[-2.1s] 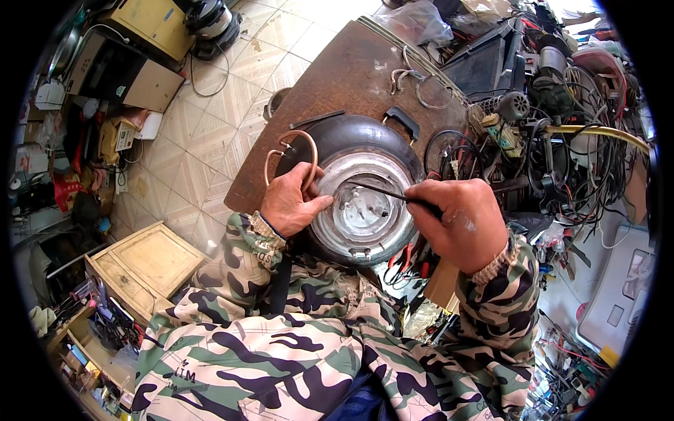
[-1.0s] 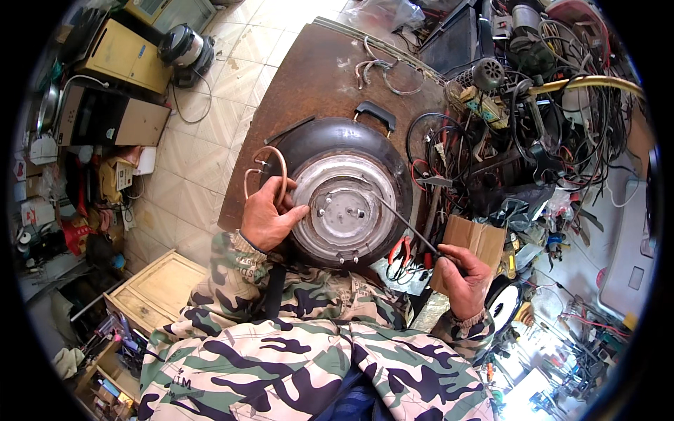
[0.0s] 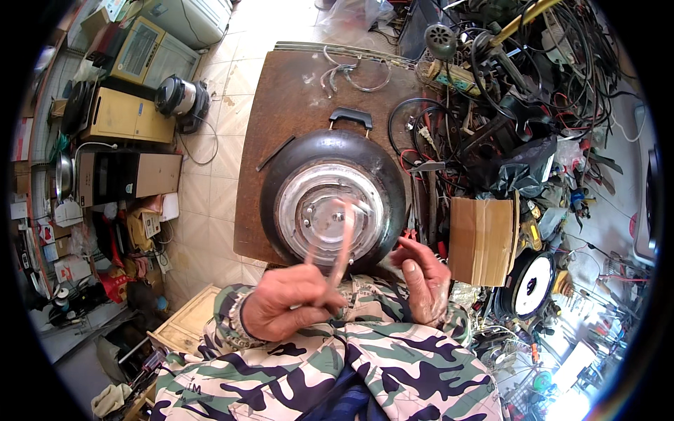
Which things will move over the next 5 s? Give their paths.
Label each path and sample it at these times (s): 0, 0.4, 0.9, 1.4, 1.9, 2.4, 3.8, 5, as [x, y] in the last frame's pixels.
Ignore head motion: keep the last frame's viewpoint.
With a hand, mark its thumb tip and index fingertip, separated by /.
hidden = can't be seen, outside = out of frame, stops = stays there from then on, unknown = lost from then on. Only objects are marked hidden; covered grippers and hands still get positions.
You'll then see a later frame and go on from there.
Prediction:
copper ring heating element: [332, 250] [366, 268] [341, 225] [331, 220] [327, 219] [327, 220] [332, 219] [343, 224]
left hand: [324, 313]/[336, 298] [327, 296]/[337, 285] [307, 233]/[316, 240] [306, 237]/[299, 245] [301, 236]/[290, 217] [302, 236]/[296, 209] [307, 235]/[309, 174] [294, 233]/[308, 173]
right hand: [408, 261]/[406, 237] [410, 270]/[400, 238] [376, 206]/[376, 193] [362, 205]/[361, 193] [364, 206]/[363, 195] [363, 209]/[362, 198] [354, 250]/[377, 203] [420, 228]/[436, 220]

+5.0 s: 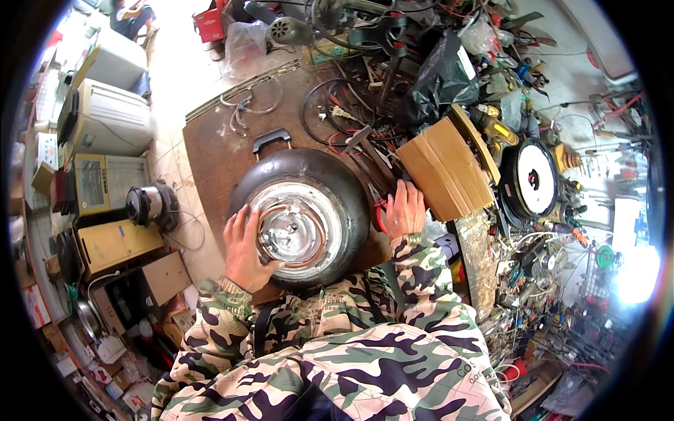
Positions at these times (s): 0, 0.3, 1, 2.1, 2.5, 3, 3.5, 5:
hammer with dark wooden handle: [372, 156] [371, 149] [348, 303] [343, 279] [343, 283] [341, 283] [344, 280] [346, 277]
left hand: [277, 263]/[255, 208] [282, 262]/[259, 206] [287, 258]/[264, 204] [289, 254]/[266, 200] [289, 254]/[266, 201] [289, 255]/[266, 201] [290, 254]/[266, 200] [300, 259]/[288, 198]
right hand: [391, 196]/[400, 180] [384, 172]/[391, 165] [350, 309]/[359, 302] [346, 287]/[354, 285] [346, 286]/[355, 288] [345, 287]/[357, 292] stops

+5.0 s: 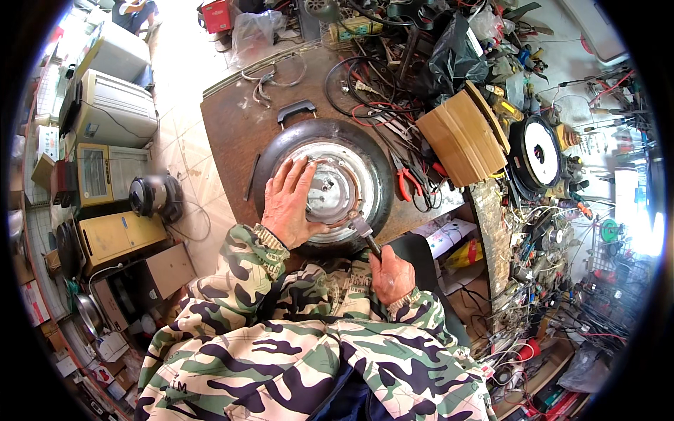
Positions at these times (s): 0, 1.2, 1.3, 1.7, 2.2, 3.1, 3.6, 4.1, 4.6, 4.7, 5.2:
hammer with dark wooden handle: [371, 241] [383, 202] [381, 201] [383, 210] [377, 196] [385, 192] [401, 235] [368, 247] [368, 255] [366, 253] [339, 250]
left hand: [320, 228]/[309, 163] [324, 228]/[309, 164] [324, 228]/[309, 164] [325, 232]/[308, 164] [325, 233]/[304, 165] [325, 231]/[304, 165] [319, 229]/[302, 166] [313, 224]/[300, 165] [314, 225]/[303, 165] [314, 227]/[304, 165] [305, 225]/[307, 167]
right hand: [369, 256]/[383, 261] [380, 219]/[388, 217] [381, 217]/[388, 216] [381, 221]/[389, 217] [382, 210]/[392, 211] [384, 207]/[390, 204] [394, 251]/[406, 238] [368, 264]/[376, 252] [364, 267]/[372, 257] [361, 266]/[369, 256] [338, 260]/[345, 245]

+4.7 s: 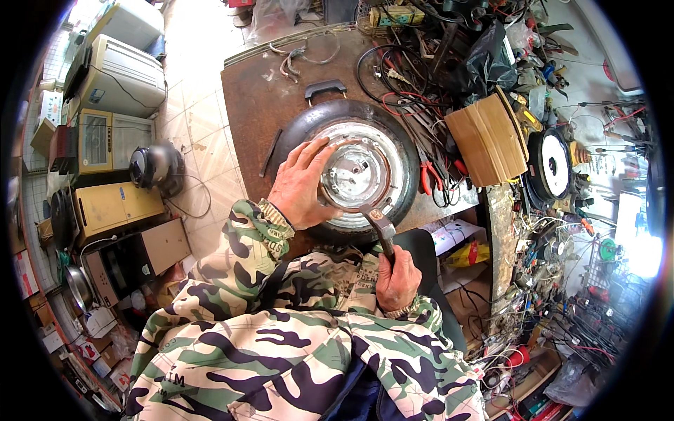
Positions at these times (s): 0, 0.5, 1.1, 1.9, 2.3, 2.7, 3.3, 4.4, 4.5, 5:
hammer with dark wooden handle: [386, 242] [361, 236] [352, 220] [372, 207] [381, 215] [371, 187] [363, 176] [360, 179] [356, 174] [342, 238]
left hand: [334, 210]/[332, 144] [324, 207]/[334, 146] [322, 206]/[334, 147] [317, 208]/[335, 148] [333, 160]/[319, 121] [329, 157]/[325, 124] [336, 162]/[326, 124] stops
right hand: [380, 255]/[390, 245] [358, 247]/[368, 231] [351, 236]/[360, 219] [361, 225]/[371, 214] [373, 231]/[384, 222] [365, 210]/[379, 193] [356, 201]/[373, 184] [354, 202]/[369, 186] [353, 203]/[368, 187] [349, 254]/[356, 231]

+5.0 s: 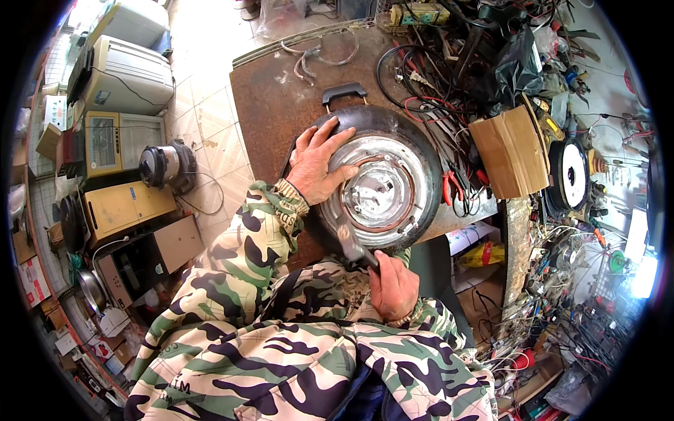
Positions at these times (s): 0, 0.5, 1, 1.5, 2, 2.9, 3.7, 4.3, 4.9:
hammer with dark wooden handle: [363, 254] [362, 247] [367, 253] [369, 256] [395, 271] [367, 266] [359, 266] [325, 247] [317, 239]
right hand: [369, 270]/[378, 248] [368, 263]/[376, 242] [374, 271]/[382, 251] [377, 272]/[386, 255] [391, 281]/[403, 266] [356, 279]/[373, 270] [332, 275]/[349, 273] [301, 250]/[322, 251] [294, 233]/[314, 241]

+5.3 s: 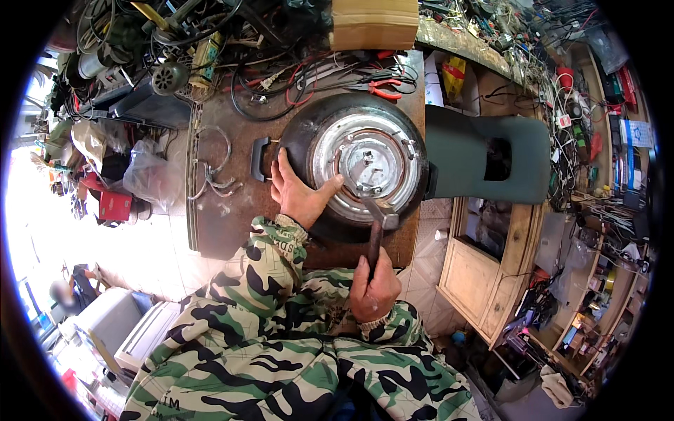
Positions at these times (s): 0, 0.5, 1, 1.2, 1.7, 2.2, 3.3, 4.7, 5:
hammer with dark wooden handle: [376, 238] [370, 231] [371, 236] [371, 236] [407, 182] [384, 156] [420, 153] [417, 121] [405, 114]
right hand: [362, 259]/[376, 244] [357, 257]/[368, 244] [352, 257]/[366, 243] [358, 258]/[368, 245] [399, 209]/[409, 191] [380, 183]/[389, 161] [414, 184]/[426, 158] [432, 135]/[437, 119] [422, 129]/[424, 113]

